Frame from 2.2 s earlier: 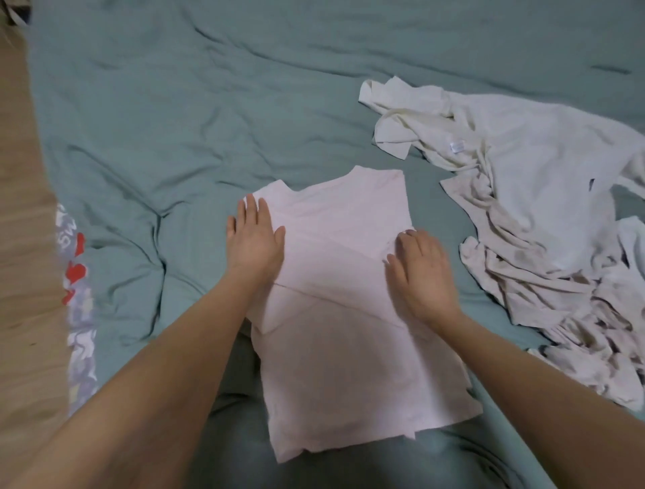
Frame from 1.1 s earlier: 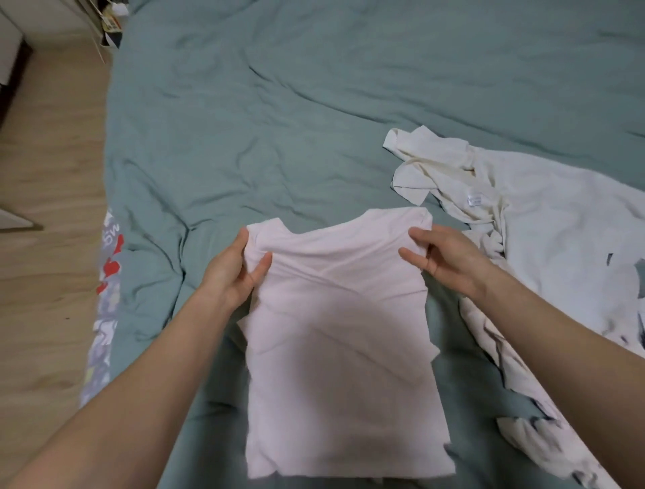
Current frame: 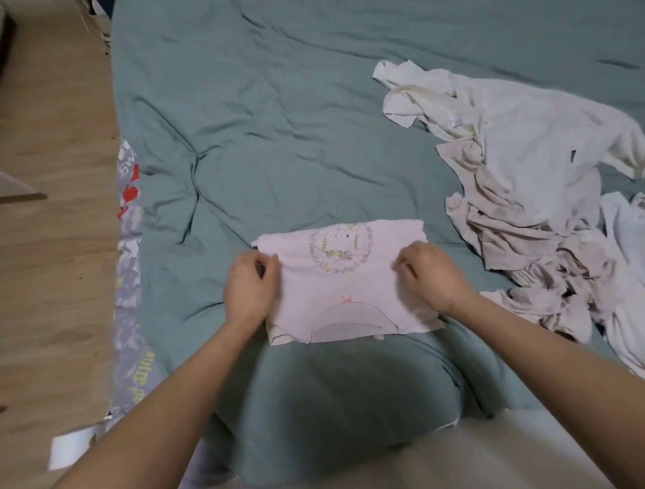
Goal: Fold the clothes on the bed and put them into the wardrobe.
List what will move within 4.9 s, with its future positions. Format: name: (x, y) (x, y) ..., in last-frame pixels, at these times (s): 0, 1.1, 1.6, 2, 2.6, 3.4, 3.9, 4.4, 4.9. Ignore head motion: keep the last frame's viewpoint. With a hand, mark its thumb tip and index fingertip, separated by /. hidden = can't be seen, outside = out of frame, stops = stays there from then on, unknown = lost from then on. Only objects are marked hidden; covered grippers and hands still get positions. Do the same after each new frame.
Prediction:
pale pink child's shirt: (345, 280) (333, 285) (316, 288) (340, 276) (368, 273) (380, 250) (379, 148) (368, 139) (420, 159)
left hand: (273, 254)/(270, 267) (285, 297)/(272, 291) (258, 300)/(258, 295) (299, 301)/(293, 286) (333, 233)/(330, 221) (351, 237)/(359, 222) (328, 60)/(283, 48) (229, 167)/(227, 148) (264, 236)/(283, 221)
right hand: (407, 264)/(401, 264) (261, 238)/(270, 228) (247, 225)/(237, 229) (299, 215)/(301, 203) (396, 229)/(391, 217) (363, 245)/(380, 234) (345, 41)/(385, 85) outside (429, 22)/(419, 61)

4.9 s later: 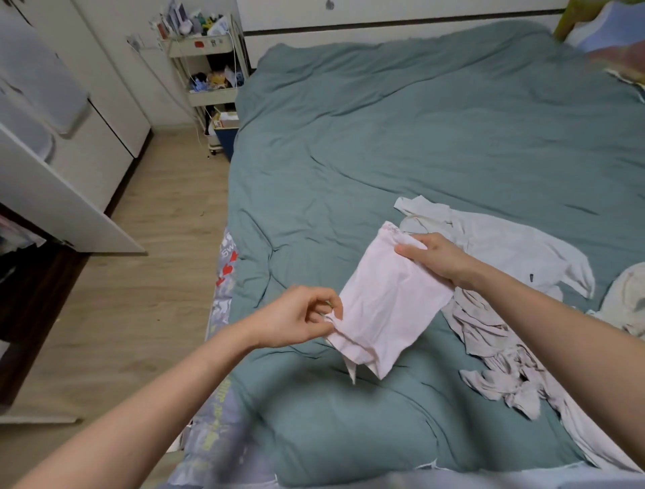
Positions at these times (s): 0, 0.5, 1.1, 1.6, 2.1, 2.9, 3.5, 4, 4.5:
pale pink child's shirt: (386, 300) (374, 275) (345, 277) (160, 335) outside outside outside outside outside
left hand: (330, 323)/(337, 320) (286, 306)/(284, 309) (331, 283)/(323, 259) (146, 363)/(149, 359) outside outside outside outside outside
right hand: (395, 247)/(394, 254) (394, 227)/(389, 233) (332, 240)/(343, 246) (114, 292)/(141, 292) outside outside outside outside outside

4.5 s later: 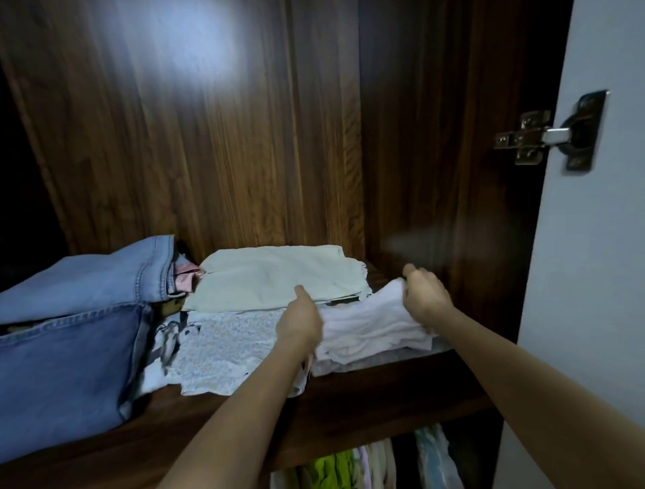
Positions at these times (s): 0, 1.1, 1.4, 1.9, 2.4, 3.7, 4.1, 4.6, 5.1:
pale pink child's shirt: (371, 328) (410, 336) (410, 336) hidden hidden hidden hidden hidden hidden
left hand: (309, 314)/(298, 293) (219, 373)/(216, 379) unknown
right hand: (417, 287)/(407, 274) (300, 321)/(293, 328) outside unknown

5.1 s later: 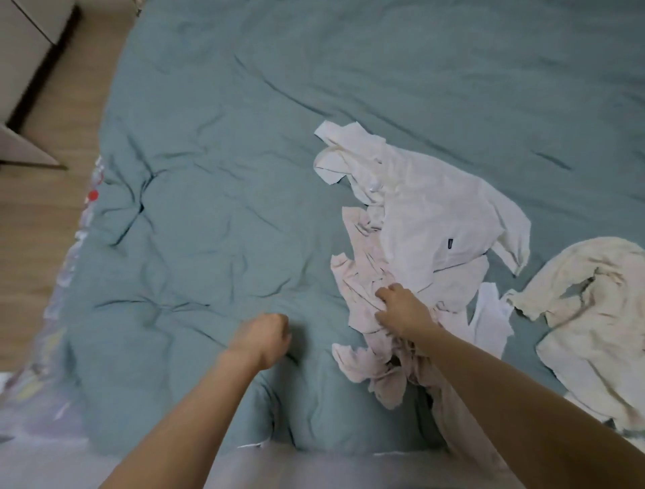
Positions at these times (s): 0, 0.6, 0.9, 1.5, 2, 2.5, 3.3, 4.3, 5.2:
pale pink child's pants: (368, 282) (385, 291) (349, 201) (289, 210) (272, 260) (276, 264) (252, 245) (307, 211) (313, 94)
left hand: (287, 329)/(281, 328) (329, 306)/(315, 254) (359, 287)/(347, 262) (232, 161)/(220, 177) (224, 133)/(248, 138) (225, 208)/(218, 193) (177, 68)/(159, 73) (182, 94)/(149, 140) (115, 64)/(127, 72)
right hand: (379, 312)/(380, 296) (377, 241)/(376, 240) (426, 56)/(432, 56) (479, 86)/(484, 82) (303, 246)/(314, 209) (319, 164)/(320, 166) (403, 91)/(408, 75) (498, 52)/(406, 45) (550, 20)/(512, 67)

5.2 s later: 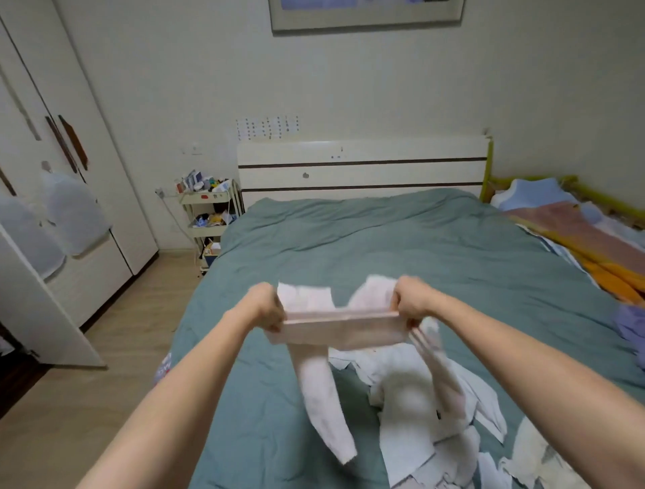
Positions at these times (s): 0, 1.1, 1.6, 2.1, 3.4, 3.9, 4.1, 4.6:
pale pink child's pants: (338, 331) (340, 339) (338, 340) (336, 342) (338, 380) (329, 362) (324, 362) (337, 357)
left hand: (274, 327)/(278, 329) (268, 278)/(290, 281) (294, 293)/(294, 285) (284, 274)/(278, 281) (316, 301)/(308, 286) (297, 310)/(316, 294) (305, 309)/(328, 296) (324, 318)/(317, 284)
right hand: (408, 310)/(403, 322) (385, 271)/(379, 270) (385, 274)/(387, 273) (378, 275)/(396, 272) (343, 334)/(346, 326) (341, 303)/(342, 297) (331, 304)/(331, 300) (344, 294)/(347, 276)

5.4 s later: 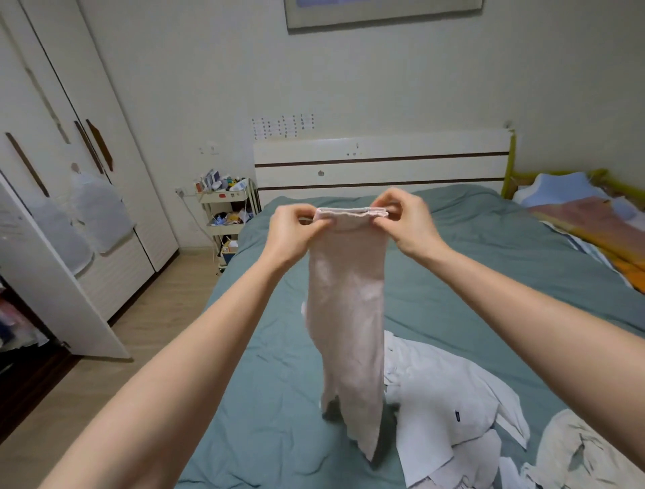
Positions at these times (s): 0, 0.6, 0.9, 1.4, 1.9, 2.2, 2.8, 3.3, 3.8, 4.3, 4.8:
pale pink child's pants: (348, 313) (355, 345) (353, 341) (333, 335) (336, 323) (365, 325) (323, 444) (265, 424) (263, 413) (276, 410) (285, 412)
left hand: (335, 222)/(331, 225) (342, 268)/(331, 263) (365, 257)/(349, 259) (369, 218)/(347, 226) (351, 200)/(335, 213) (315, 221)/(302, 228) (225, 414)/(218, 423) (193, 399)/(191, 406) (227, 407)/(229, 403) (259, 440)/(255, 431) (248, 440)/(250, 431)
right hand: (376, 222)/(372, 215) (371, 266)/(370, 259) (368, 261)/(367, 254) (365, 284)/(373, 281) (362, 336)/(357, 336) (404, 327)/(405, 338) (342, 420)/(343, 424) (291, 400)/(286, 397) (270, 410)/(270, 404) (268, 424)/(265, 427) (268, 425)/(266, 429)

